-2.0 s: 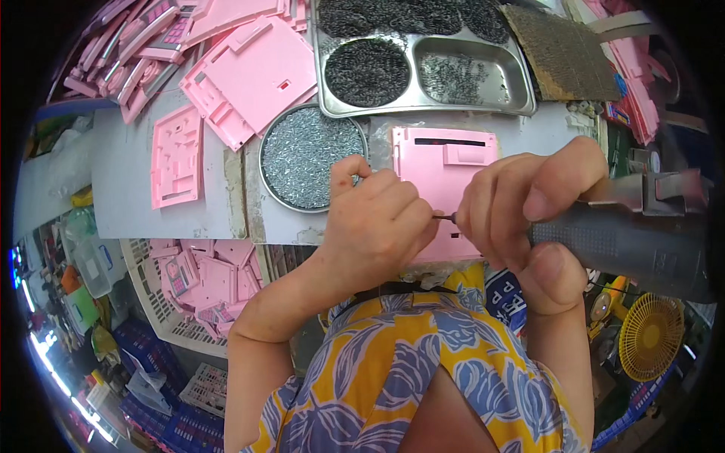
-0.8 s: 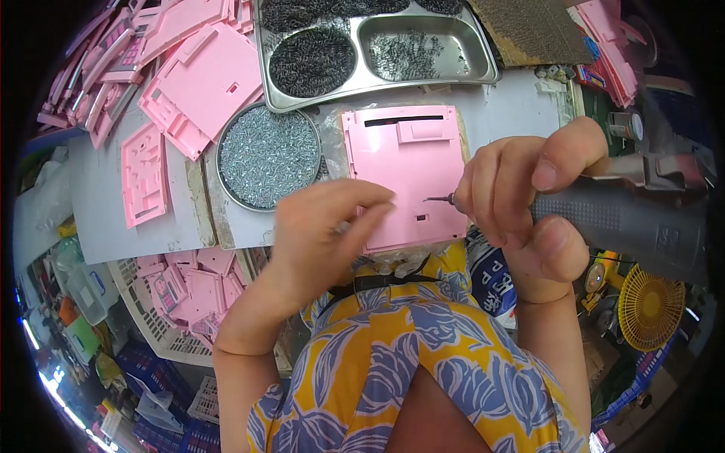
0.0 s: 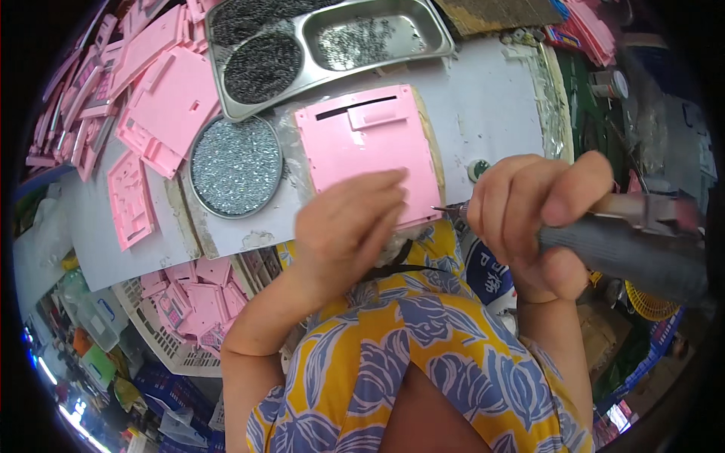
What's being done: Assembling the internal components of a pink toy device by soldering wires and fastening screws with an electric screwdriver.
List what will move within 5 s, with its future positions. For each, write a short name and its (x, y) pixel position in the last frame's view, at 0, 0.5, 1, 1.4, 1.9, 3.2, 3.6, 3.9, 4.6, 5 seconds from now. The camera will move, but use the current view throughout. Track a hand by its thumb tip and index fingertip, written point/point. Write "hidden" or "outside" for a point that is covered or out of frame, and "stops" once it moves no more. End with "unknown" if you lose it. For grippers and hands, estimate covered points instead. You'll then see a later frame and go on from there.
gray electric screwdriver: (600, 240) (562, 292) (601, 257) (593, 163) (606, 170) (520, 17) (463, 86) (361, 80) (348, 34) (234, 93)
left hand: (398, 205)/(394, 198) (404, 211)/(402, 206) (424, 223)/(429, 209) (408, 188)/(399, 188) (412, 193)/(414, 183) (236, 154)/(226, 157) (352, 186)/(348, 172) (328, 184)/(316, 168) (286, 159)/(269, 160) (314, 165)/(305, 157)
right hand: (550, 275)/(557, 201) (463, 265)/(486, 249) (570, 316)/(576, 233) (530, 166)/(530, 126) (570, 214)/(558, 136) (431, 36)/(426, 13) (430, 189)/(433, 83) (314, 196)/(335, 87) (249, 109)/(274, 79) (197, 157)/(246, 84)

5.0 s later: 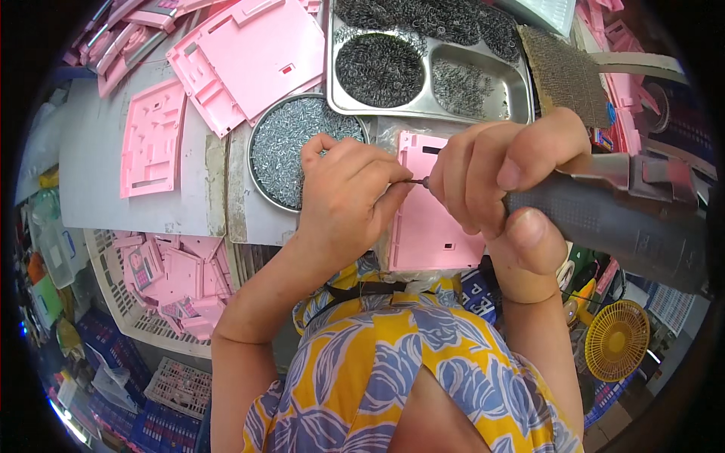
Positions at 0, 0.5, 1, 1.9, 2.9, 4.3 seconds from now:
gray electric screwdriver: (583, 215) (585, 230) (541, 229) (570, 325) (625, 353) (618, 8)
pink toy panel with closed back cover: (433, 206) (433, 206) (433, 206) (433, 206) (472, 216) hidden
left hand: (401, 189)/(402, 181) (400, 201)/(395, 195) (330, 151)/(321, 153) (403, 256)/(415, 239) (496, 207)/(507, 177) (392, 255)/(410, 241)
right hand: (527, 228)/(520, 154) (527, 263)/(524, 181) (400, 222)/(440, 193) (500, 366)/(510, 299) (638, 411)/(658, 369) (447, 139)/(390, 109)

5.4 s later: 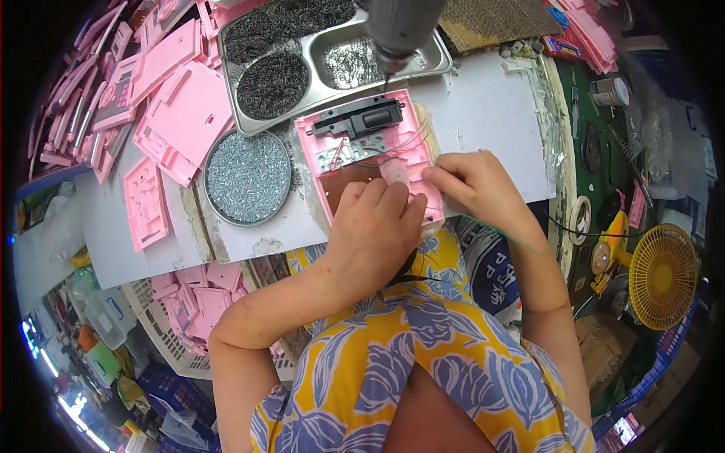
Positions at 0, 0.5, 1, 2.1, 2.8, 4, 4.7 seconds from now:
left hand: (415, 230)/(421, 205) (407, 269)/(422, 251) (329, 238)/(323, 240) (365, 275)/(358, 267) (356, 256)/(356, 245) (346, 256)/(348, 242) (342, 258)/(345, 245)
right hand: (426, 175)/(446, 189) (439, 229)/(437, 213) (396, 254)/(385, 231) (358, 252)/(358, 241) outside (424, 219)/(427, 207) (474, 153)/(474, 138)

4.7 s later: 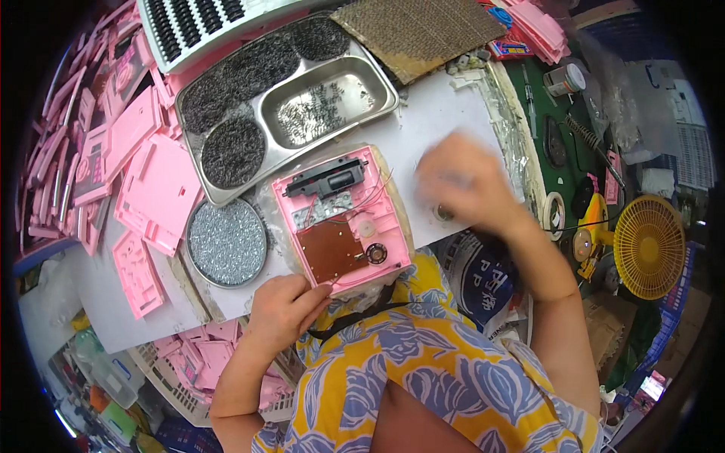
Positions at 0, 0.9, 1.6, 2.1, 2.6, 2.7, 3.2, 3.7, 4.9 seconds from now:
white plastic latch: hidden (464, 136) (431, 110) (355, 70) (392, 222) (387, 229) (455, 211) (385, 223) (385, 222)
small metal spring: hidden hidden hidden (344, 90) (357, 222) (358, 233) (429, 209) (368, 229) hidden
left hand: (327, 301)/(327, 290) (327, 89)/(329, 80) (339, 72)/(338, 60) (338, 88)/(341, 86) (335, 226)/(354, 219) (344, 234)/(361, 231) (375, 242)/(366, 235) (367, 272)/(366, 253) (371, 274)/(368, 231)
right hand: (433, 182)/(432, 168) (472, 147)/(474, 136) (441, 122)/(447, 108) (360, 81)/(368, 70) (411, 228)/(403, 205) (410, 238)/(401, 219) (461, 227)/(452, 200) (410, 230)/(402, 213) (468, 86)/(474, 71)

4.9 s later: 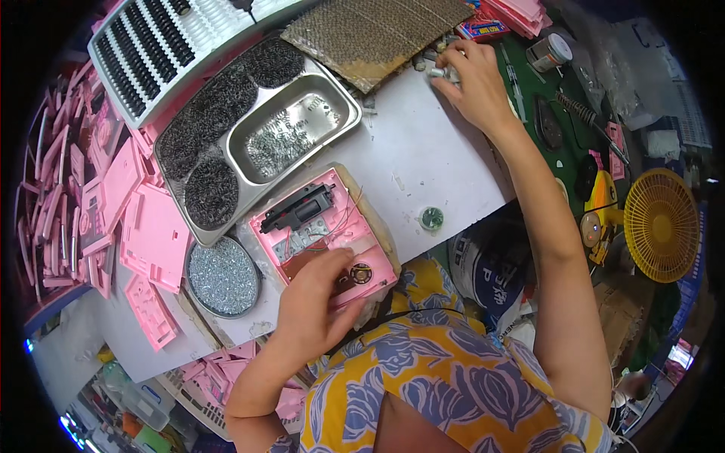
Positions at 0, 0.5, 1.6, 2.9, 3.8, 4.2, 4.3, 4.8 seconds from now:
small silver motor: (451, 75) (420, 194) (452, 199) (383, 267) (382, 265) (392, 227) (366, 227) (347, 215)
left hand: (358, 294)/(345, 254) (407, 191)/(400, 186) (349, 51)/(337, 46) (372, 283)/(351, 251) (349, 265)/(339, 248) (320, 245)/(313, 242) (302, 252)/(295, 249) (307, 250)/(297, 249)
right hand: (437, 76)/(440, 58) (420, 204)/(415, 183) (456, 216)/(443, 188) (387, 279)/(371, 243) (398, 271)/(386, 259) (399, 234)/(388, 216) (381, 227)/(367, 210) (363, 214)/(356, 200)

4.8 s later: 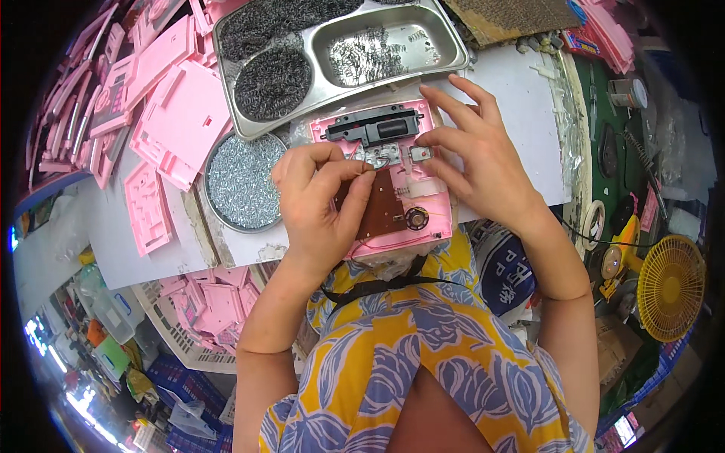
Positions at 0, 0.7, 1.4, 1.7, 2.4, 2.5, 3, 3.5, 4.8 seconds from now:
black soldering iron: (643, 161) (643, 161) (643, 161) (643, 161) (643, 161) (649, 178) (674, 232) (477, 121) (526, 199)
left hand: (367, 175)/(358, 171) (377, 183)/(381, 156) (357, 185)/(349, 156) (404, 181)/(411, 166) (393, 173)/(396, 161) (399, 171)/(407, 154) (402, 162)/(404, 156) (411, 169)/(412, 162) (410, 169)/(408, 156)
right hand: (435, 160)/(434, 144) (402, 170)/(401, 160) (424, 197)/(423, 184) (437, 197)/(433, 181) (632, 195)/(630, 192) (650, 205)/(649, 200) (668, 262)/(665, 240) (433, 164)/(445, 109) (520, 207)/(534, 187)

